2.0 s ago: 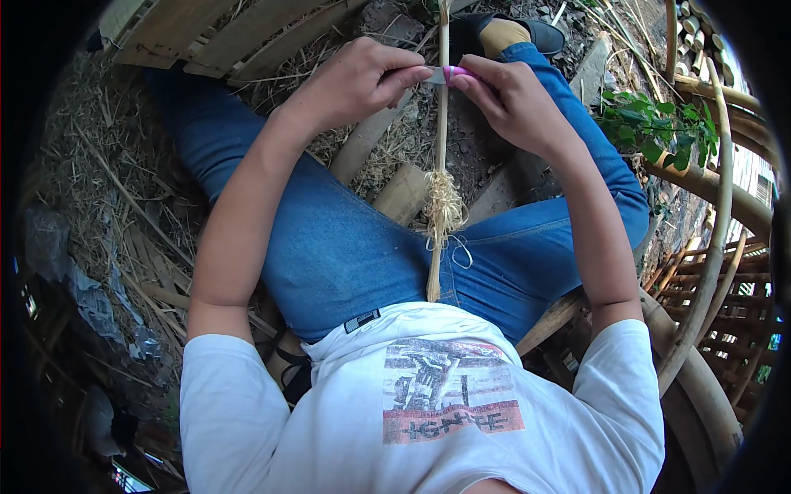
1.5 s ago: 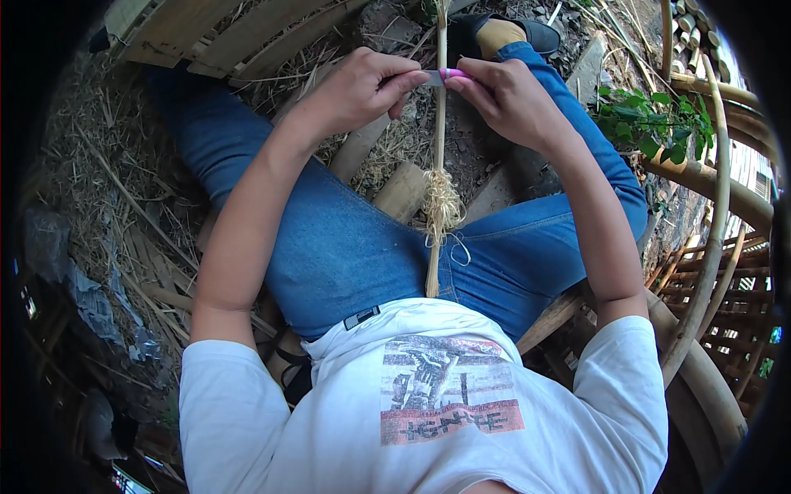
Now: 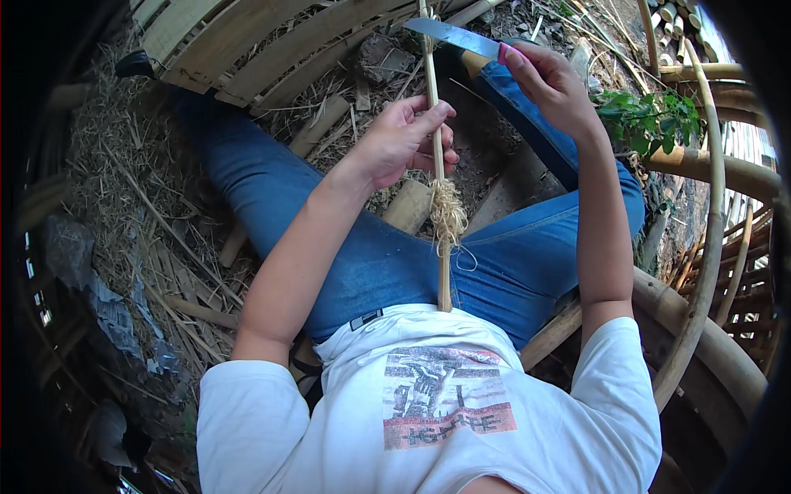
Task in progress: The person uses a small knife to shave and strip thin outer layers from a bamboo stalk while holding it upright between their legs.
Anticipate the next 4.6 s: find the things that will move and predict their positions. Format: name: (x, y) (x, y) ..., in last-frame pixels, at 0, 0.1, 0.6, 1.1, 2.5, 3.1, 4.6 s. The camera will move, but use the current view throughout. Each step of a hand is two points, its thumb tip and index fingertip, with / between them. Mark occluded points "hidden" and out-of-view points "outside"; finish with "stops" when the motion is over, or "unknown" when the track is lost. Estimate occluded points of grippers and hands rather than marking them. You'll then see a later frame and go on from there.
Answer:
knife with pink handle: (492, 49) (478, 54) (425, 68) (423, 69) (417, 59) (420, 69) (429, 97)
left hand: (444, 100)/(451, 111) (439, 108)/(450, 119) (411, 55)/(400, 54) (409, 66)/(399, 84) (406, 63)/(398, 83) (409, 72)/(401, 90) (415, 95)/(409, 108)
right hand: (503, 54)/(493, 65) (493, 58)/(484, 64) (433, 64)/(434, 61) (430, 67)/(432, 66) (425, 62)/(439, 61) (427, 70)/(434, 67) (438, 95)/(447, 97)

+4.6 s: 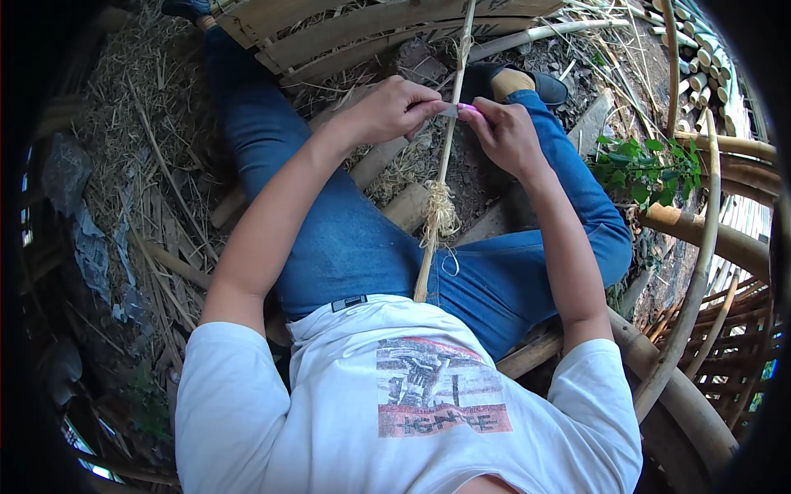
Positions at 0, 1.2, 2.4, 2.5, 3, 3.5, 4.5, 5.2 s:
knife with pink handle: (454, 110) (454, 88) (521, 79) (520, 71) (494, 48) (457, 64) (430, 97) (433, 89)
thin bamboo stalk with shavings: (447, 143) (447, 143) (463, 134) (463, 138) (440, 163) (421, 151) stops
left hand: (441, 105)/(432, 115) (444, 83)/(430, 102) (452, 130)/(454, 134) (470, 155)/(469, 147) (444, 196)/(447, 176) (421, 180)/(420, 160) (421, 98)/(411, 109) (424, 85)/(409, 101)
right hand: (463, 110)/(469, 113) (459, 89)/(469, 90) (528, 82)/(514, 96) (530, 75)/(516, 90) (504, 53)/(489, 64) (467, 65)/(467, 77) (436, 99)/(447, 103) (443, 89)/(443, 90)

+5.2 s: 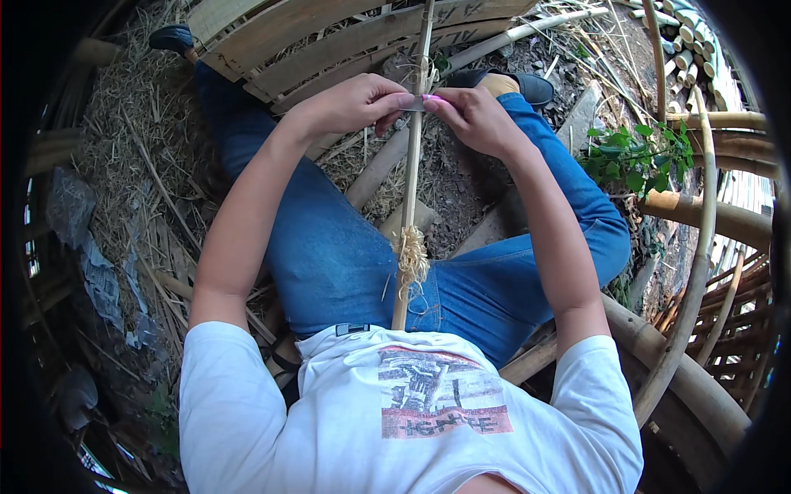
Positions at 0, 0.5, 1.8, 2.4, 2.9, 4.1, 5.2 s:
knife with pink handle: (419, 103) (419, 116) (415, 110) (422, 103) (420, 100) (419, 154) (416, 157)
left hand: (409, 100)/(398, 117) (357, 66)/(353, 48) (409, 94)/(394, 105) (419, 99)/(409, 110) (415, 101)/(406, 113) (410, 147)/(399, 156) (408, 153)/(397, 163)
right hand: (429, 101)/(429, 103) (430, 115)/(436, 116) (427, 108)/(429, 106) (431, 104)/(433, 105) (431, 99)/(442, 100) (423, 152)/(438, 154) (422, 155)/(432, 154)

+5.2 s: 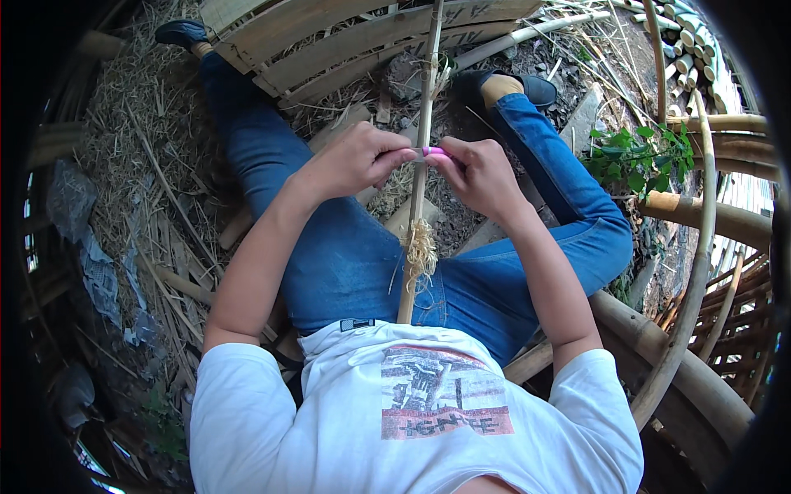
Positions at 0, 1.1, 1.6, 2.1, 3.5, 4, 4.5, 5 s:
knife with pink handle: (420, 153) (422, 168) (425, 125) (423, 116) (426, 146) (426, 163) (421, 173) (425, 180)
left hand: (412, 149)/(401, 160) (412, 158)/(398, 163) (417, 122)/(415, 131) (416, 118)/(410, 124) (417, 139)/(410, 146) (417, 159)/(411, 162) (414, 169)/(400, 168) (414, 169)/(408, 172)
right hand: (426, 152)/(436, 151) (428, 168)/(444, 166) (431, 126)/(444, 128) (432, 121)/(443, 121) (432, 142)/(450, 143) (432, 161)/(448, 162) (428, 170)/(446, 169) (429, 175)/(445, 173)

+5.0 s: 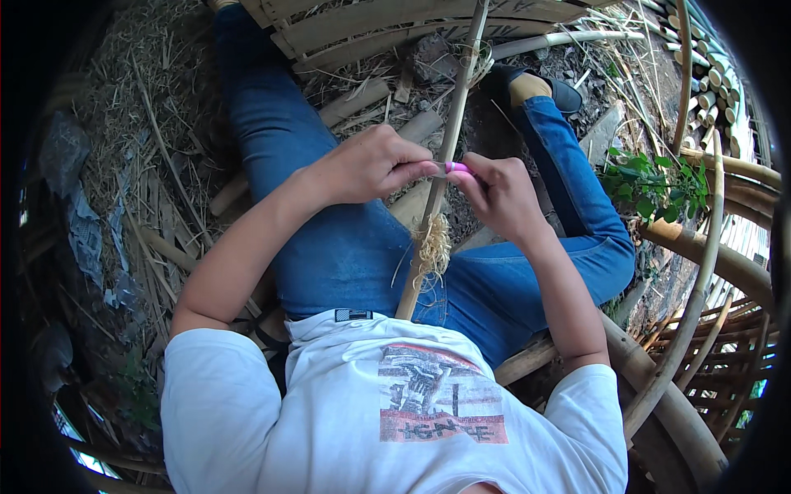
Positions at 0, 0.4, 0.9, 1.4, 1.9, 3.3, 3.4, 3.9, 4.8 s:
knife with pink handle: (441, 169) (451, 94) (456, 83) (449, 91) (447, 92) (445, 156) (447, 134) (445, 150) (449, 114)
left hand: (432, 157)/(424, 158) (443, 95)/(435, 101) (446, 81)/(438, 90) (442, 94)/(430, 97) (441, 90)/(435, 97) (438, 135)/(432, 133) (438, 129)/(429, 130) (439, 143)/(427, 139) (441, 113)/(435, 118)
right hand: (446, 165)/(462, 165) (458, 101)/(472, 106) (459, 88)/(473, 95) (454, 99)/(469, 104) (455, 98)/(469, 101) (454, 143)/(466, 149) (455, 131)/(467, 137) (459, 153)/(468, 153) (458, 121)/(468, 124)

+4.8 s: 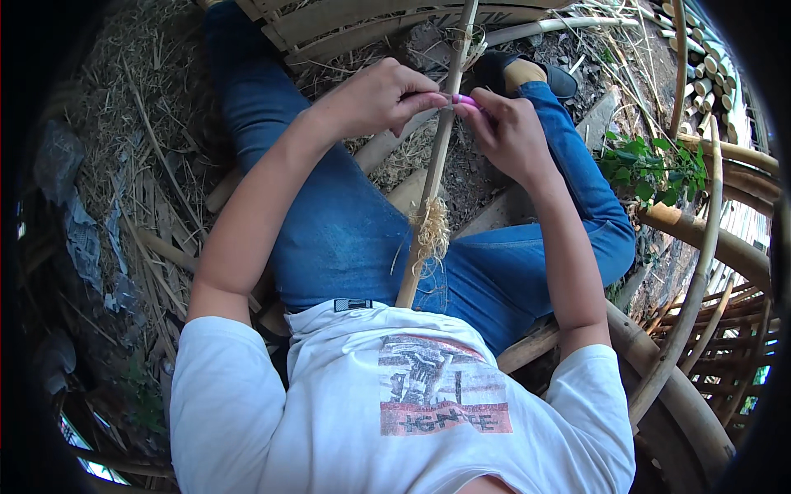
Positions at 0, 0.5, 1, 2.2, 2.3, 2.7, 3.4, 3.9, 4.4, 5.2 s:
knife with pink handle: (450, 100) (448, 95) (456, 70) (446, 134) (443, 135) (448, 108) (446, 143) (446, 145) (450, 119) (448, 112)
left hand: (442, 98)/(436, 104) (440, 94)/(436, 105) (449, 70)/(443, 77) (439, 127)/(433, 127) (437, 131)/(433, 132) (441, 105)/(438, 113) (439, 138)/(433, 141) (438, 139)/(431, 141) (443, 112)/(435, 112) (441, 110)/(432, 116)
right hand: (460, 107)/(470, 110) (457, 103)/(464, 102) (462, 80)/(472, 80) (455, 137)/(463, 137) (454, 137)/(462, 135) (456, 116)/(463, 116) (453, 142)/(464, 143) (452, 152)/(467, 155) (455, 124)/(469, 129) (454, 120)/(471, 126)

